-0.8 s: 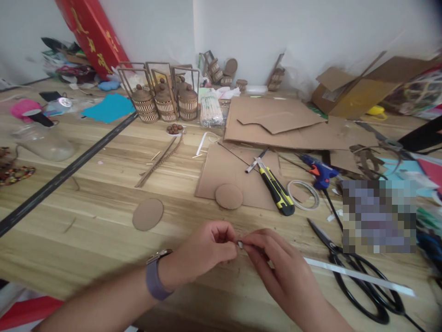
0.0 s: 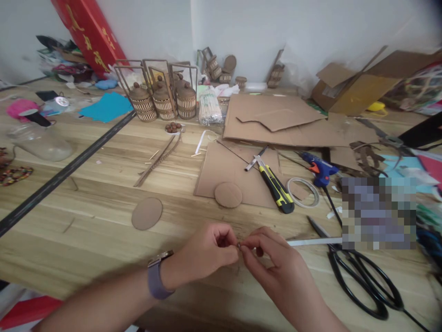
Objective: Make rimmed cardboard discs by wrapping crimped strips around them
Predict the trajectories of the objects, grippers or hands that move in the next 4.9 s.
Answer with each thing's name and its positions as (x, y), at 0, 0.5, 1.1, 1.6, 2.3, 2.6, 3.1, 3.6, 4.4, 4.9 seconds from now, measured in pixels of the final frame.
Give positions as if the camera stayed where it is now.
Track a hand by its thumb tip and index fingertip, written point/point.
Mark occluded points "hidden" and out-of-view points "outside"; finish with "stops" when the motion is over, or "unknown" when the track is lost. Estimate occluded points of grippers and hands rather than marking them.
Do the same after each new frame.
crimped cardboard strip: (296, 243) (291, 237) (288, 231) (289, 229) (290, 229) (290, 229) (288, 224) (288, 224) (290, 227) (253, 234)
white tape backing strip: (296, 243) (291, 236) (288, 230) (289, 228) (290, 228) (290, 228) (288, 223) (288, 223) (290, 226) (267, 227)
left hand: (236, 254)/(232, 253) (234, 255)/(230, 255) (235, 255)/(230, 255) (235, 253)/(232, 253) (234, 257)/(231, 257) (234, 256)/(231, 256) (236, 256)/(232, 257) (236, 254)/(232, 255) (236, 254)/(233, 255) (234, 243)/(228, 242)
right hand: (246, 245)/(242, 254) (244, 245)/(242, 257) (245, 243)/(243, 257) (247, 247)/(239, 252) (246, 245)/(242, 257) (247, 246)/(242, 256) (247, 245)/(241, 255) (246, 244)/(240, 253) (248, 244)/(245, 255) (269, 216)/(262, 221)

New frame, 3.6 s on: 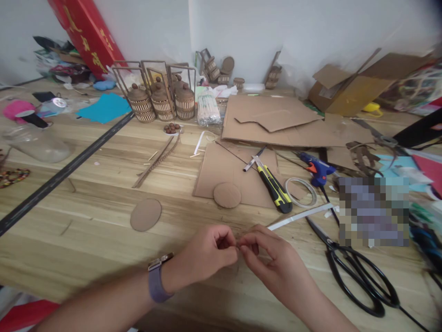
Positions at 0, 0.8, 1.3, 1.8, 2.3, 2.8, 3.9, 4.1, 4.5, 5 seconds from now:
crimped cardboard strip: (286, 223) (288, 227) (251, 234) (279, 214) (290, 224) (306, 222) (297, 240) (294, 241) (300, 244) (324, 247)
white tape backing strip: (286, 222) (288, 226) (266, 227) (326, 193) (343, 214) outside hidden hidden hidden hidden
left hand: (235, 254)/(231, 255) (235, 254)/(232, 255) (233, 243)/(227, 243) (233, 242)/(226, 243) (229, 239)/(220, 237) (230, 242)/(219, 235) (238, 245)/(223, 241) stops
right hand: (245, 244)/(239, 254) (247, 244)/(244, 255) (267, 216)/(260, 221) (304, 206)/(300, 212) (358, 213)/(361, 218) outside unknown

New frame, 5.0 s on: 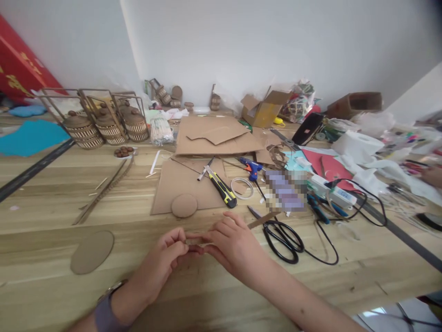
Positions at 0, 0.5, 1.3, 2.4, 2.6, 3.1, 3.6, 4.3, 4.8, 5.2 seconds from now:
crimped cardboard strip: (252, 224) (251, 239) (252, 233) (258, 234) (254, 235) (249, 238) (253, 239) (229, 241) (228, 237) (229, 236)
round cardboard disc: (93, 251) (93, 251) (122, 235) (187, 237) stops
left hand: (194, 244)/(182, 249) (180, 237)/(179, 240) (135, 236)/(139, 229) (196, 241)/(200, 238) (195, 242)/(200, 239) (194, 243)/(202, 244) (192, 245)/(203, 242) (193, 243)/(199, 238) stops
right hand: (204, 245)/(202, 240) (207, 244)/(200, 244) (207, 242)/(203, 244) (206, 242)/(209, 246) (206, 243)/(208, 246) (201, 244)/(202, 247) (203, 244)/(198, 243) (226, 286)/(226, 301) (218, 243)/(215, 243) (219, 242)/(217, 241)

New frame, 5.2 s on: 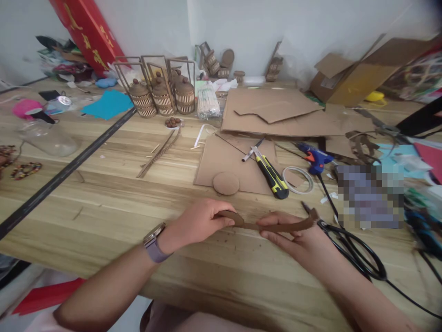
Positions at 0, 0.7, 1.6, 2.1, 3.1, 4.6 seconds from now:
crimped cardboard strip: (276, 228) (280, 224) (276, 212) (255, 193) (267, 205) (275, 209)
round cardboard disc: (229, 218) (229, 218) (231, 218) (234, 208) (229, 202) (223, 199)
left hand: (234, 221)/(238, 219) (235, 221)/(237, 221) (235, 222)/(242, 223) (235, 215)/(234, 202) (238, 205)/(237, 197) (232, 200)/(233, 196)
right hand: (263, 230)/(258, 228) (261, 227)/(256, 227) (249, 220)/(243, 220) (248, 211)/(255, 221) (253, 211)/(252, 207) (254, 215)/(255, 211)

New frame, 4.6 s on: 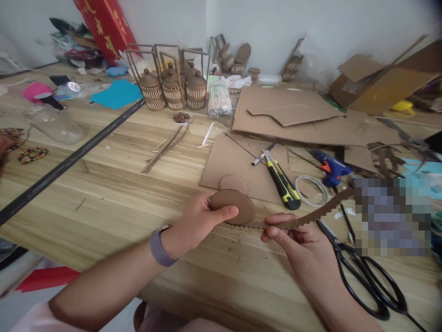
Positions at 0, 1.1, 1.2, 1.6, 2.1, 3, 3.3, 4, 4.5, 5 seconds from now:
crimped cardboard strip: (290, 224) (275, 229) (272, 230) (263, 235) (258, 238) (250, 229) (248, 225) (245, 238) (246, 243) (245, 248)
round cardboard disc: (232, 207) (239, 221) (239, 221) (239, 225) (240, 226) (234, 211) (229, 206) (239, 221) (242, 226) (242, 232)
left hand: (242, 209)/(242, 203) (249, 226)/(246, 221) (248, 227)/(246, 222) (248, 232)/(241, 230) (248, 234)/(240, 229) (248, 222)/(248, 210) (242, 213)/(240, 204) (251, 234)/(253, 222) (252, 240)/(254, 228) (250, 245)/(254, 233)
right hand: (264, 227)/(265, 222) (258, 233)/(258, 227) (258, 234)/(258, 228) (255, 236)/(256, 237) (252, 237)/(255, 243) (270, 225)/(270, 222) (274, 224)/(274, 221) (269, 228)/(267, 226) (262, 233)/(263, 233) (258, 238)/(257, 240)

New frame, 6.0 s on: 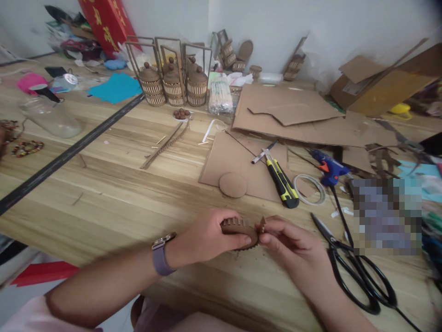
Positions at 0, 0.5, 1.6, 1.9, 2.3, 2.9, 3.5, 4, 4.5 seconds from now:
crimped cardboard strip: (242, 247) (239, 230) (238, 227) (238, 260) (240, 267) (242, 268) (246, 267) (249, 259) (239, 250)
round cardboard disc: (240, 235) (239, 237) (238, 245) (238, 248) (240, 255) (241, 254) (243, 256) (244, 253) (239, 233)
left hand: (253, 240)/(239, 239) (253, 243)/(243, 241) (248, 228)/(243, 222) (243, 229)/(244, 233) (246, 235)/(253, 243) (245, 245)/(247, 243) (239, 248)/(243, 235) (238, 250)/(244, 238) (249, 232)/(246, 209)
right hand: (257, 234)/(256, 233) (255, 234)/(251, 225) (256, 235)/(249, 221) (255, 237)/(248, 221) (254, 237)/(246, 236) (254, 236)/(244, 230) (250, 240)/(237, 235) (247, 242)/(244, 249) (260, 230)/(254, 220)

